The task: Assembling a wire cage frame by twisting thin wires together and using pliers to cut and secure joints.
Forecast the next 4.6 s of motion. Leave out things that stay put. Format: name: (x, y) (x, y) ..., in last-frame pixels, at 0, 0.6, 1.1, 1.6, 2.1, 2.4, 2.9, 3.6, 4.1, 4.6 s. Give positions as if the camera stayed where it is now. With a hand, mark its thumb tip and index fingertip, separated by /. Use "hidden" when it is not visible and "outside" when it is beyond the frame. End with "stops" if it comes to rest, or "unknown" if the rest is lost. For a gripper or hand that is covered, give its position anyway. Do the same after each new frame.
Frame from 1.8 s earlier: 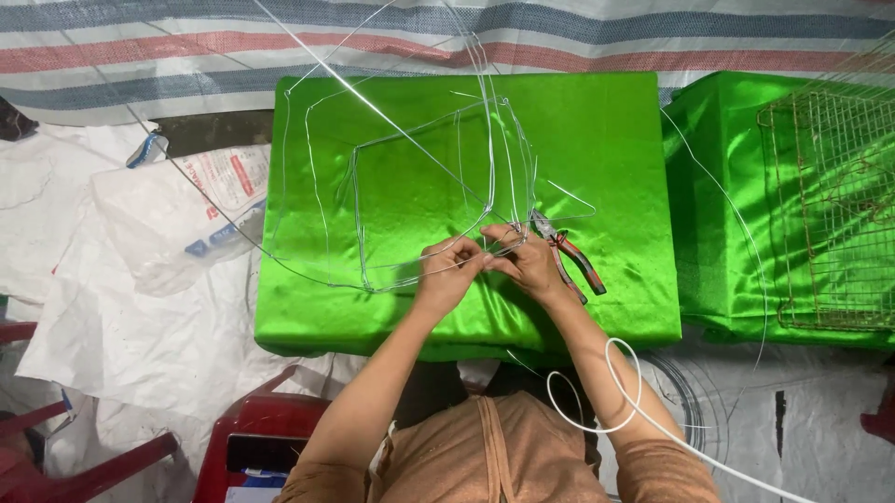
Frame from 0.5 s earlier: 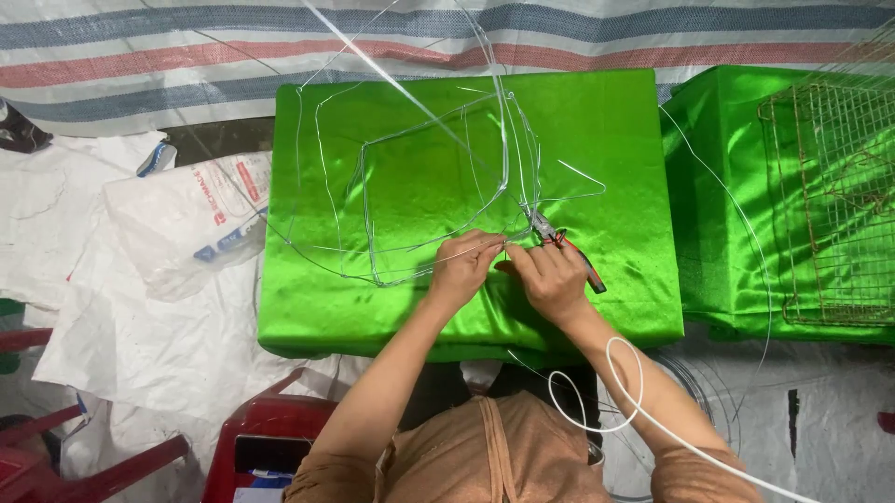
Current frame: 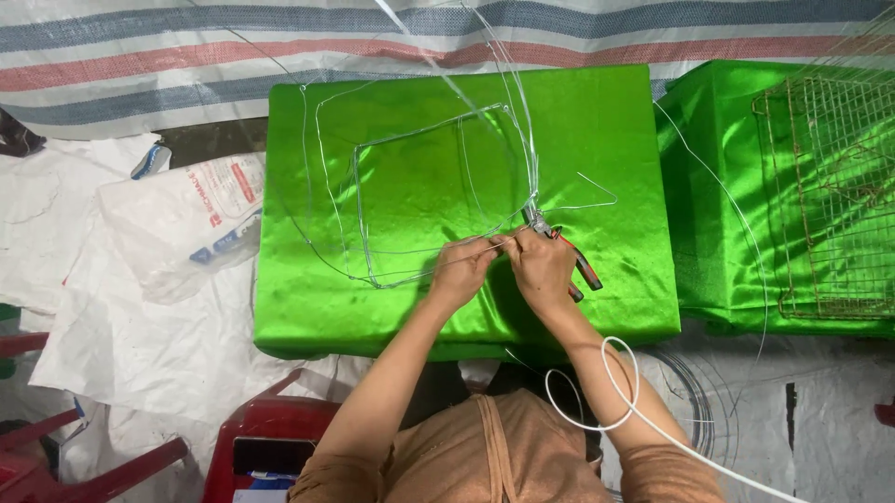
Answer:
red and black pliers: (559, 246) (559, 246) (553, 244) (577, 269) (503, 302) (501, 299) (498, 298) (496, 299) (521, 298) (526, 290)
left hand: (496, 251)/(499, 252) (492, 257)/(500, 234) (490, 247)/(501, 233) (488, 252)/(504, 238) (487, 251)/(502, 245) (486, 250)/(501, 244) (490, 253)/(500, 245) (493, 262)/(502, 254) (496, 261)/(506, 254) (493, 255)/(504, 241)
right hand: (495, 237)/(520, 250) (525, 239)/(521, 240) (555, 274)/(572, 268) (576, 291)/(574, 292) (510, 354)/(491, 316) (508, 355)/(491, 317) (509, 350)/(492, 313) (495, 334)/(497, 318) (533, 339)/(530, 322) (541, 331)/(526, 312)

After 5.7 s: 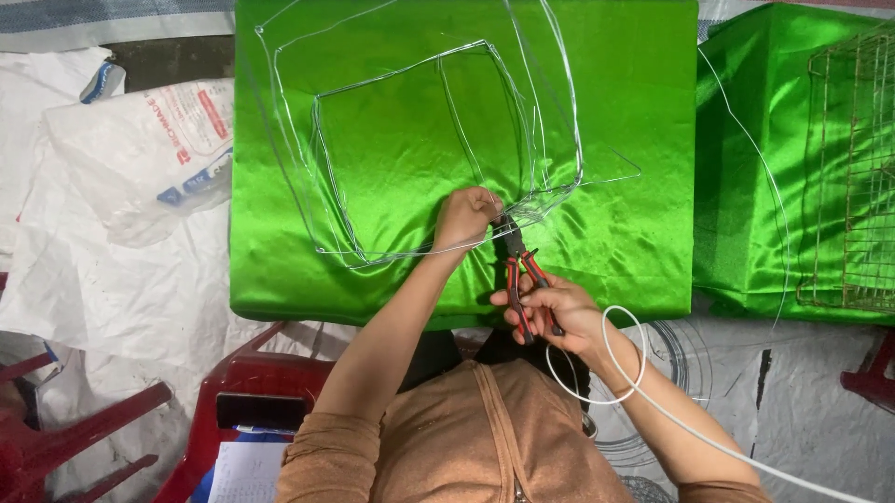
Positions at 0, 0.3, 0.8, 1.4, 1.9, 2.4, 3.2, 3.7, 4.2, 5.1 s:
red and black pliers: (522, 272) (531, 265) (543, 271) (541, 257) (550, 252) (577, 241) (559, 231) (562, 231) (558, 236) (596, 204)
left hand: (501, 209)/(502, 207) (501, 211)/(506, 208) (498, 205)/(505, 196) (498, 204)/(507, 194) (500, 212)/(513, 206) (501, 216)/(512, 210) (500, 211)/(511, 208) (497, 215)/(508, 220) (496, 217)/(503, 229) (493, 230)/(493, 227)
right hand: (524, 303)/(522, 288) (547, 311)/(535, 291) (554, 318)/(530, 277) (566, 303)/(528, 268) (583, 285)/(550, 267) (604, 268)/(584, 247) (583, 250)/(575, 238) (585, 250)/(580, 241) (590, 239)/(588, 244) (586, 234)/(605, 210)

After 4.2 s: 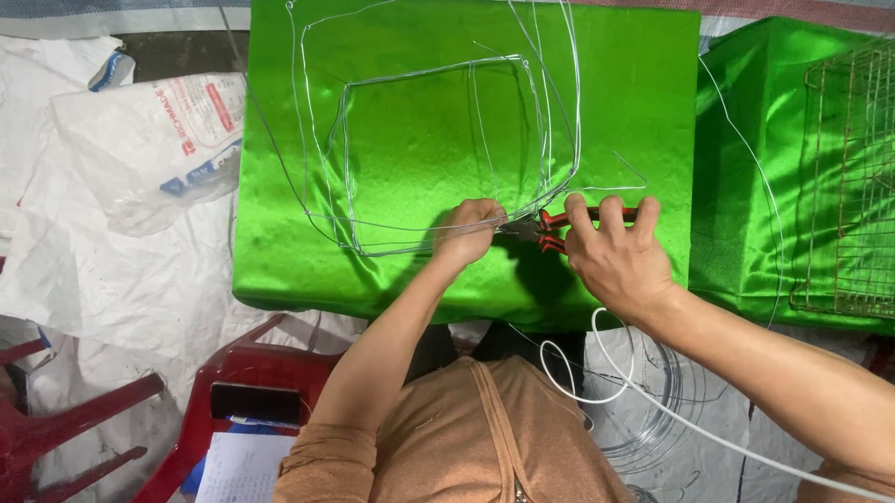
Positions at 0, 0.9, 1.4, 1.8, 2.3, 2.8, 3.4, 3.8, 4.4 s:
silver wire cage frame: (436, 137) (437, 140) (438, 144) (451, 146) (457, 145) stops
red and black pliers: (562, 231) (598, 203) (604, 210) stops
left hand: (500, 212)/(507, 225) (496, 226)/(497, 224) (493, 230)/(494, 227) (495, 227)/(495, 231) (380, 281)/(360, 261) (383, 239)/(394, 241) (388, 234)/(398, 241) stops
right hand: (593, 234)/(591, 239) (588, 232)/(607, 210) (523, 223)/(525, 218) (525, 219)/(537, 223) (522, 229)/(526, 213) (548, 217)/(543, 222) (548, 185)/(517, 199) (548, 180)/(525, 200) (537, 186)/(517, 196)

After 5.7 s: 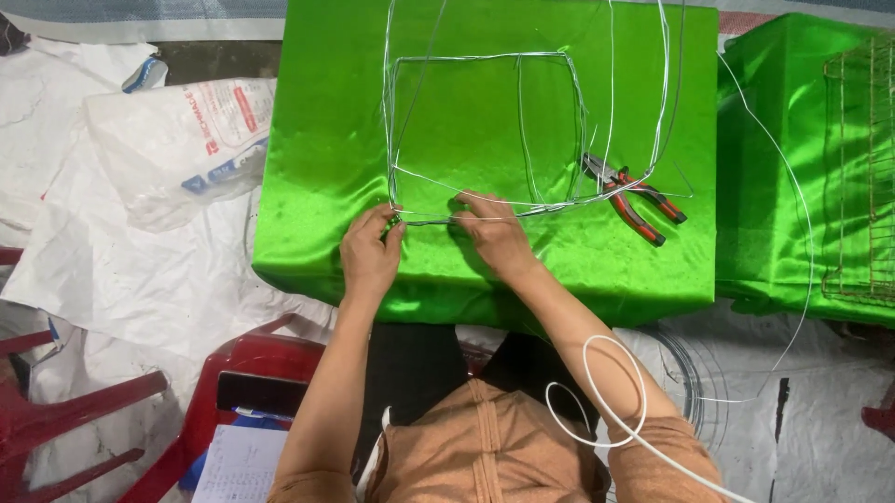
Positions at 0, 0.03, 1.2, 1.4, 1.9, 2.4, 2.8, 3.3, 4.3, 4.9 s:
silver wire cage frame: (501, 123) (500, 124) (502, 147) stops
long thin wire strand: (800, 193) (800, 193) (662, 343) (679, 357) (635, 319) (618, 352) (548, 389) (534, 406) (579, 372) (519, 356)
left hand: (399, 228)/(399, 214) (400, 228)/(399, 213) (398, 331)/(399, 333) (367, 336)/(376, 344) (291, 360)/(291, 351) (355, 371)/(357, 373) (308, 376)/(310, 372) (310, 371)/(302, 367) (483, 361)/(479, 356) (399, 322)/(391, 315)
right hand: (457, 221)/(458, 222) (456, 221)/(457, 222) (601, 384)/(591, 381) (618, 367)/(599, 375) (557, 358)/(543, 368) (532, 359)/(515, 347) (577, 406)/(543, 389) (566, 434)/(547, 416) (601, 394)/(593, 379) (540, 371)/(522, 373)

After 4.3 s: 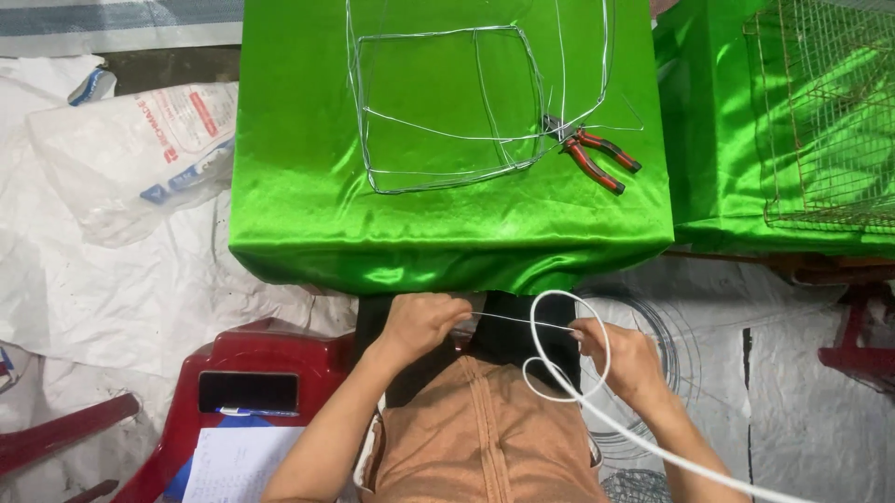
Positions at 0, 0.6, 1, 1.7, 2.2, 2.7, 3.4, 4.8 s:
red and black pliers: (586, 147) (586, 147) (586, 147) (606, 145) (528, 322) (512, 304) (510, 302) (510, 311)
long thin wire strand: (559, 327) (503, 314) (482, 302) (516, 283) (490, 280) stops
left hand: (468, 316)/(464, 313) (382, 292)/(374, 288) (465, 304)/(460, 304) (471, 299)/(476, 297) (452, 293)/(461, 290) (459, 287)/(464, 286) (461, 289)/(464, 292) (470, 284)/(474, 288)
right hand: (582, 340)/(573, 328) (523, 325)/(506, 329) (489, 304)/(477, 304) (606, 167)/(616, 172) (531, 364)/(510, 347) (516, 356)/(497, 339) (512, 357)/(495, 345) (512, 363)/(488, 330)

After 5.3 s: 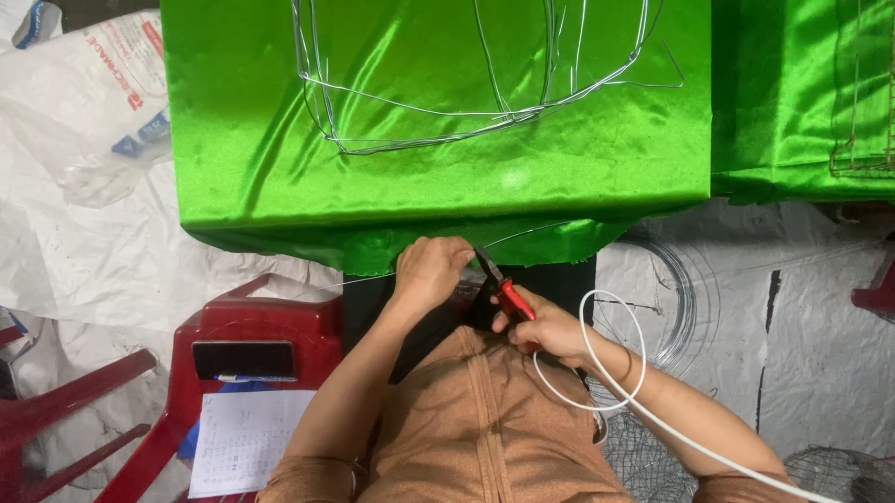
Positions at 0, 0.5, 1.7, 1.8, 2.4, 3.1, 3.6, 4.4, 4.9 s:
long thin wire strand: (489, 246) (491, 249) (494, 247) (494, 249) (496, 250) (508, 243) (511, 246) stops
left hand: (467, 255)/(473, 256) (472, 257)/(479, 265) (477, 256)/(482, 262) (476, 257)/(481, 264) (475, 257)/(481, 270) (479, 257)/(480, 268) (482, 261)/(483, 269) (481, 267)/(487, 271) (478, 269)/(487, 267)
right hand: (511, 341)/(491, 306) (506, 353)/(489, 316) (510, 344)/(494, 318) (511, 342)/(494, 313) (512, 348)/(495, 308) (513, 350)/(494, 312) (518, 353)/(498, 316) (518, 349)/(507, 288) (524, 354)/(508, 306)

